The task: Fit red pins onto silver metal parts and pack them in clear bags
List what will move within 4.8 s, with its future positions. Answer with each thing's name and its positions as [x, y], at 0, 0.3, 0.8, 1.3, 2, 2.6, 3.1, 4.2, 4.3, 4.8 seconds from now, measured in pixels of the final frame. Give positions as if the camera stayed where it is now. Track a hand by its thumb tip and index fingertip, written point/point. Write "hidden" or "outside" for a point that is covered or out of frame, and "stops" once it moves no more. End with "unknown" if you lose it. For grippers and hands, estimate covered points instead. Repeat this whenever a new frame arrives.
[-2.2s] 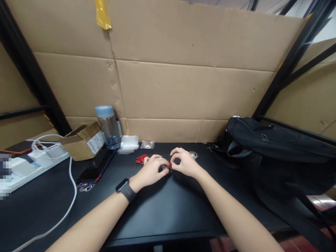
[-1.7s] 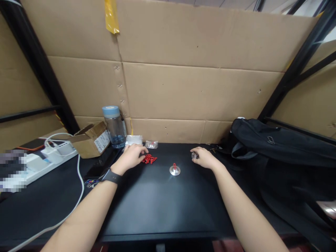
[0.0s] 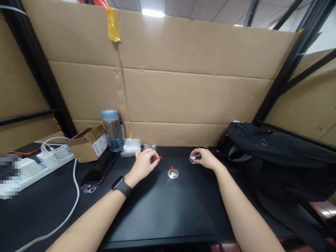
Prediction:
silver metal disc: [194, 159] [183, 154] [169, 157] [167, 157] [167, 159] [167, 164] [177, 161] [183, 167] stops
small red pin: [160, 158] [164, 159] [167, 158] [166, 158] [165, 159] [168, 160] [179, 158] [184, 164] hidden hidden
small clear plastic bag: hidden hidden hidden hidden hidden hidden hidden [158, 149] [168, 159] hidden
left hand: [159, 159]/[158, 161] [163, 159]/[164, 160] [165, 158]/[166, 161] [164, 158]/[166, 160] [162, 159]/[165, 159] [165, 159]/[169, 157] [160, 158]/[163, 155] [159, 154]/[162, 153] [168, 161]/[171, 155] [172, 172]/[176, 172]
right hand: [195, 162]/[191, 156] [185, 160]/[181, 152] [170, 164]/[169, 150] [168, 166]/[168, 152] [167, 165]/[168, 159] [170, 162]/[171, 166] [182, 155]/[181, 159] [184, 163]/[183, 161] [184, 165]/[183, 164] [187, 166]/[185, 167]

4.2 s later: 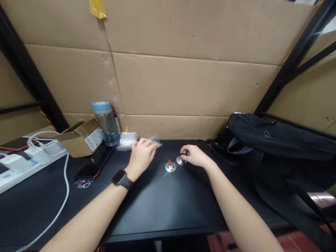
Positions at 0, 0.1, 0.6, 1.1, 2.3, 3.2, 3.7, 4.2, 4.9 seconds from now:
silver disc with red pin: [171, 167] [171, 167] [172, 167] [171, 159] [161, 148] [163, 153] [164, 153] [166, 153] [169, 170]
silver metal disc: [181, 160] [181, 160] [182, 161] [183, 159] [169, 147] [165, 153] [165, 153] [168, 153] [171, 167]
small red pin: [182, 157] hidden hidden hidden [171, 147] [167, 152] [169, 153] [171, 153] [173, 164]
small clear plastic bag: [155, 142] [165, 153] hidden hidden [163, 163] [163, 163] [163, 163] [163, 163] [164, 158]
left hand: [157, 147]/[159, 146] [166, 154]/[169, 149] [170, 166]/[174, 165] [168, 157]/[168, 159] [157, 148]/[159, 152] [160, 151]/[161, 156] [160, 152]/[162, 156] [164, 161]/[166, 155] [161, 162]/[167, 153]
right hand: [183, 156]/[182, 155] [182, 158]/[182, 158] [186, 159]/[184, 160] [187, 156]/[187, 159] [173, 147]/[172, 148] [168, 152]/[167, 153] [166, 153]/[165, 146] [165, 159]/[165, 147] [172, 177]/[164, 167]

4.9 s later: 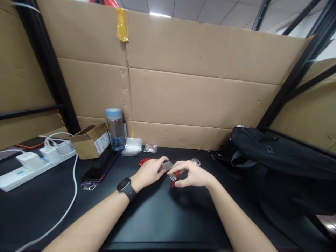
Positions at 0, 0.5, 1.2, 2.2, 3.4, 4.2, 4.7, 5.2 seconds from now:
silver disc with red pin: [173, 178] [174, 174] [183, 175] [179, 172] [183, 176] [181, 178] [173, 174] [173, 170]
silver metal disc: [174, 176] [175, 172] [184, 173] [181, 170] [184, 175] [182, 177] [174, 173] [174, 169]
small red pin: [177, 173] [177, 170] [184, 170] [180, 168] [186, 173] [183, 174] hidden hidden
small clear plastic bag: [168, 166] [167, 167] [175, 170] [171, 164] [173, 166] [172, 167] [170, 166] [171, 170]
left hand: [165, 170]/[170, 161] [159, 163]/[166, 164] [162, 176]/[174, 177] [163, 179]/[179, 182] [162, 182]/[178, 181] [162, 184]/[178, 180] [162, 184]/[177, 184] [163, 184]/[178, 185]
right hand: [176, 186]/[168, 175] [176, 178]/[169, 171] [186, 180]/[181, 175] [179, 178]/[178, 169] [185, 183]/[181, 177] [185, 184]/[181, 179] [176, 180]/[175, 174] [174, 172]/[174, 163]

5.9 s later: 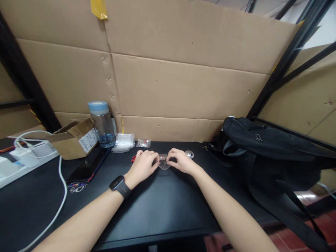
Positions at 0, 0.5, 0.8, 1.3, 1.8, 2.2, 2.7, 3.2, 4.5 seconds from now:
small clear plastic bag: [164, 162] [164, 159] [166, 162] [166, 165] [158, 146] [157, 143] stops
silver metal disc: [189, 154] [189, 154] [189, 154] [189, 154] [189, 154] [189, 154] [189, 153] [184, 149] [164, 160]
left hand: [158, 162]/[158, 163] [157, 162]/[161, 153] [163, 167]/[162, 165] [160, 163]/[165, 157] [145, 158]/[148, 156] [151, 159]/[151, 161] [157, 160]/[156, 163] [161, 158]/[161, 158] [158, 158]/[161, 156]
right hand: [169, 163]/[167, 162] [172, 164]/[167, 152] [170, 167]/[164, 161] [168, 166]/[165, 160] [163, 149]/[158, 146] [171, 145]/[169, 140] [189, 157]/[186, 150] [184, 154]/[182, 147] [168, 161]/[169, 164]

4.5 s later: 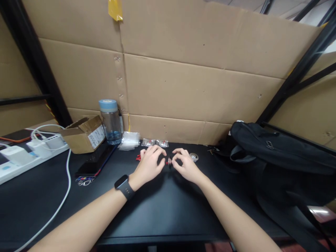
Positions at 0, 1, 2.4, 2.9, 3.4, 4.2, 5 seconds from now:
silver metal disc: [170, 162] [179, 171] [179, 171] [179, 171] [179, 171] hidden [180, 169]
small red pin: [167, 163] [181, 167] [181, 167] hidden hidden hidden hidden
silver metal disc: [194, 157] [194, 157] [182, 151] [168, 156] [168, 158] [169, 168] [165, 170]
small red pin: hidden hidden [162, 157] [166, 156] [166, 158] [169, 167] [163, 167]
left hand: [163, 159]/[166, 157] [147, 162]/[147, 155] [163, 158]/[163, 158] [166, 157]/[167, 159] [165, 158]/[166, 160] [163, 156]/[165, 154] [164, 165]/[163, 171]
right hand: [173, 162]/[173, 165] [193, 159]/[191, 156] [183, 157]/[182, 150] [169, 163]/[171, 156] [168, 166]/[172, 158] [170, 166]/[171, 168] [182, 166]/[180, 170]

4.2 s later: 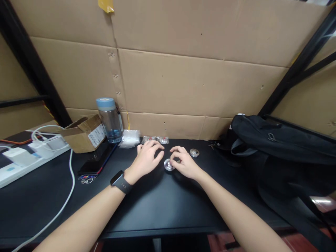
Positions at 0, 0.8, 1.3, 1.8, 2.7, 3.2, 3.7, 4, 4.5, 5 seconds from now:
silver metal disc: hidden [181, 165] [170, 155] [170, 156] [170, 156] [173, 155] [184, 149] [184, 158] [185, 165] [182, 165]
small red pin: hidden hidden [173, 155] [174, 155] [175, 156] [177, 154] [187, 148] [185, 155] [186, 162] [184, 161]
silver metal disc: [169, 165] [165, 166] [169, 155] [169, 156] [169, 156] [172, 156] [181, 149] [182, 160] [183, 167] [180, 167]
small red pin: [170, 163] [164, 163] [165, 160] [167, 156] [166, 157] hidden hidden hidden hidden hidden
small clear plastic bag: hidden hidden hidden hidden hidden [128, 143] [164, 150] [173, 158] stops
left hand: [163, 152]/[165, 150] [165, 161]/[164, 167] [166, 153]/[168, 155] [167, 155]/[168, 156] [141, 141]/[143, 139] [129, 142]/[129, 142] [165, 156]/[165, 158] [172, 174]/[178, 166] [168, 179]/[176, 169] [167, 182]/[180, 176]
right hand: [171, 162]/[171, 164] [183, 162]/[181, 165] [171, 156]/[172, 153] [171, 156]/[169, 149] [168, 162]/[168, 151] [172, 162]/[170, 151] [182, 154]/[181, 147] [183, 166]/[180, 157] [184, 174]/[183, 166] [179, 175]/[180, 164]

